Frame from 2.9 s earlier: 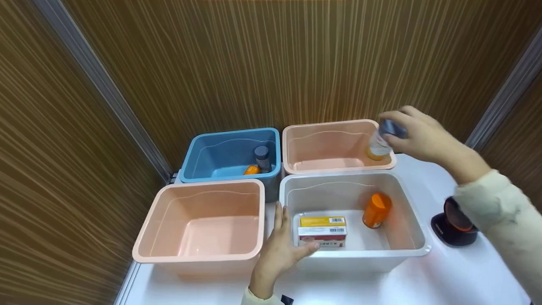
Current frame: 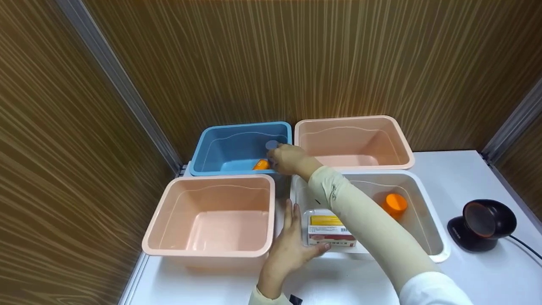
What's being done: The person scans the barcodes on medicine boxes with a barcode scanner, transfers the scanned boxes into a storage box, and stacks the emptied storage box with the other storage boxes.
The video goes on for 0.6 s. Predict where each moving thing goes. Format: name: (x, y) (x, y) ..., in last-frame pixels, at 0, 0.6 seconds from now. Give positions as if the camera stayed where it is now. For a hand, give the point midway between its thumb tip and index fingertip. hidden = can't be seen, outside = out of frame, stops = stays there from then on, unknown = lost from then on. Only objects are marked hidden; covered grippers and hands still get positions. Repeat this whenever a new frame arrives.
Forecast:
right hand: (277, 161) (303, 158)

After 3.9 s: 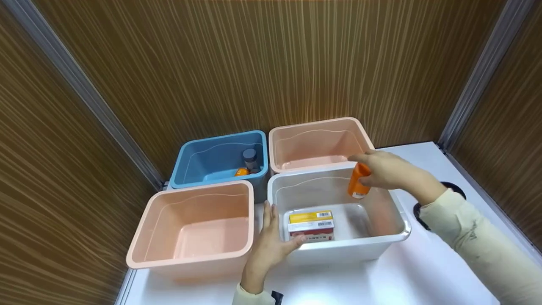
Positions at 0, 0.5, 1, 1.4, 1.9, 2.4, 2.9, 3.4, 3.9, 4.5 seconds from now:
orange bottle: (360, 180) (384, 165) (411, 176) (415, 176) (415, 189) (415, 197) (414, 197) (415, 192) (415, 195) hidden
right hand: (359, 169) (386, 154) (407, 162) (413, 162) (415, 176) (413, 188) (413, 184) stops

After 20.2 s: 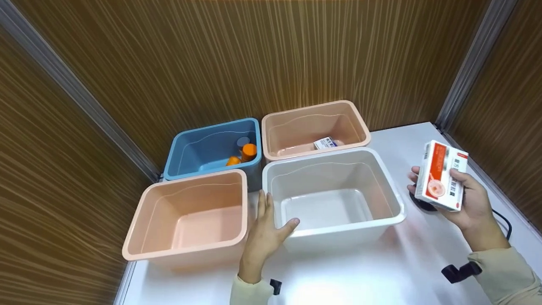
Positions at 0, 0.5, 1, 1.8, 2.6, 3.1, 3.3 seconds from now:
red and white medicine box: (442, 176) (438, 183) (437, 185) (418, 204) (405, 137) (344, 103) (330, 105)
right hand: (445, 162) (450, 158) (439, 176) (430, 197) (418, 136) (355, 97) (341, 99)

